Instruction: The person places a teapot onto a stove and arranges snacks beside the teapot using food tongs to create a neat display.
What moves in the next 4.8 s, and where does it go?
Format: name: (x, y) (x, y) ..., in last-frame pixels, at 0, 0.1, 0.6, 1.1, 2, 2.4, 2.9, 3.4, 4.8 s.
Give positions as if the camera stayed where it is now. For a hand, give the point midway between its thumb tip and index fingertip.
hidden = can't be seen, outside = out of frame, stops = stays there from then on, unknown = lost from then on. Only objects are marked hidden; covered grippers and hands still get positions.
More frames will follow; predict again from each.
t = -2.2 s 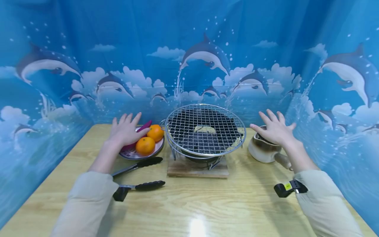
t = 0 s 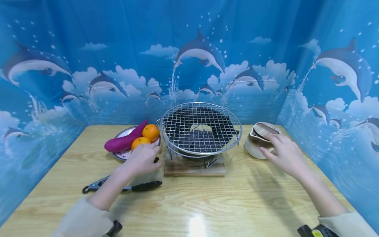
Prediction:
left hand: (161, 159) (163, 161) (168, 167) (172, 172) (173, 175) stops
right hand: (262, 143) (263, 143) (269, 143) (273, 143) (278, 147) (278, 151) (280, 157) (282, 160) (280, 158)

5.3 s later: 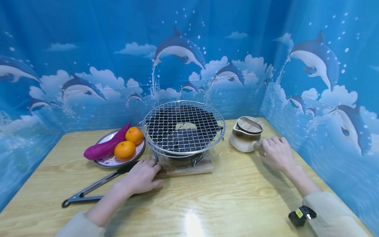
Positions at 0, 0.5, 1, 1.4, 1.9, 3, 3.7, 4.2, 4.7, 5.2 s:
ceramic teapot with wooden lid and side handle: (246, 135) (245, 135) (245, 135) (244, 134) (247, 126) (249, 106) (243, 95) (233, 93) (223, 91) (216, 92)
right hand: (263, 149) (262, 149) (262, 149) (263, 148) (268, 142) (273, 123) (268, 112) (258, 109) (248, 106) (240, 105)

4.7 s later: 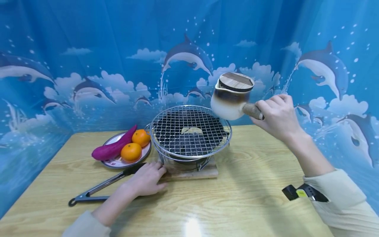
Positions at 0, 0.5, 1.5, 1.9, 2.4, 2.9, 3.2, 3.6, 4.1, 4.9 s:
ceramic teapot with wooden lid and side handle: (231, 97) (223, 97) (213, 102) (211, 102) (210, 104) stops
right hand: (255, 112) (248, 111) (237, 113) (235, 114) (233, 115) stops

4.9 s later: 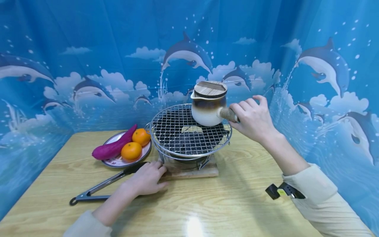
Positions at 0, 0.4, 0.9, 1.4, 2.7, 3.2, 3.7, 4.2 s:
left hand: (166, 179) (165, 179) (165, 179) (165, 179) (163, 176) (158, 176) (147, 178) (139, 180)
right hand: (230, 114) (230, 114) (234, 115) (241, 116) (235, 154) (223, 167) (212, 176) (208, 179)

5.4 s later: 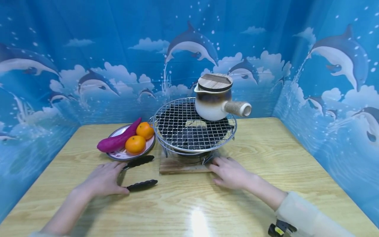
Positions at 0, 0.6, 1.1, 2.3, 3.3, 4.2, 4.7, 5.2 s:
metal tongs with black tips: (118, 180) (118, 181) (118, 181) (116, 178) (105, 167) (100, 158) stops
left hand: (128, 178) (129, 178) (130, 177) (129, 174) (115, 161) (111, 155) stops

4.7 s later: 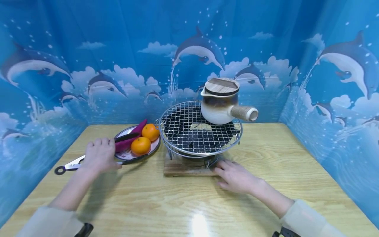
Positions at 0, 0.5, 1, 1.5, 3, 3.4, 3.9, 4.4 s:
metal tongs with black tips: (107, 156) (107, 154) (108, 153) (108, 154) (103, 155) (99, 148) (94, 145) (93, 140)
orange mandarin: (140, 146) (140, 146) (140, 146) (141, 146) (139, 144) (137, 136) (136, 130) (140, 126)
left hand: (117, 154) (117, 152) (117, 151) (117, 153) (112, 153) (109, 149) (105, 145) (107, 140)

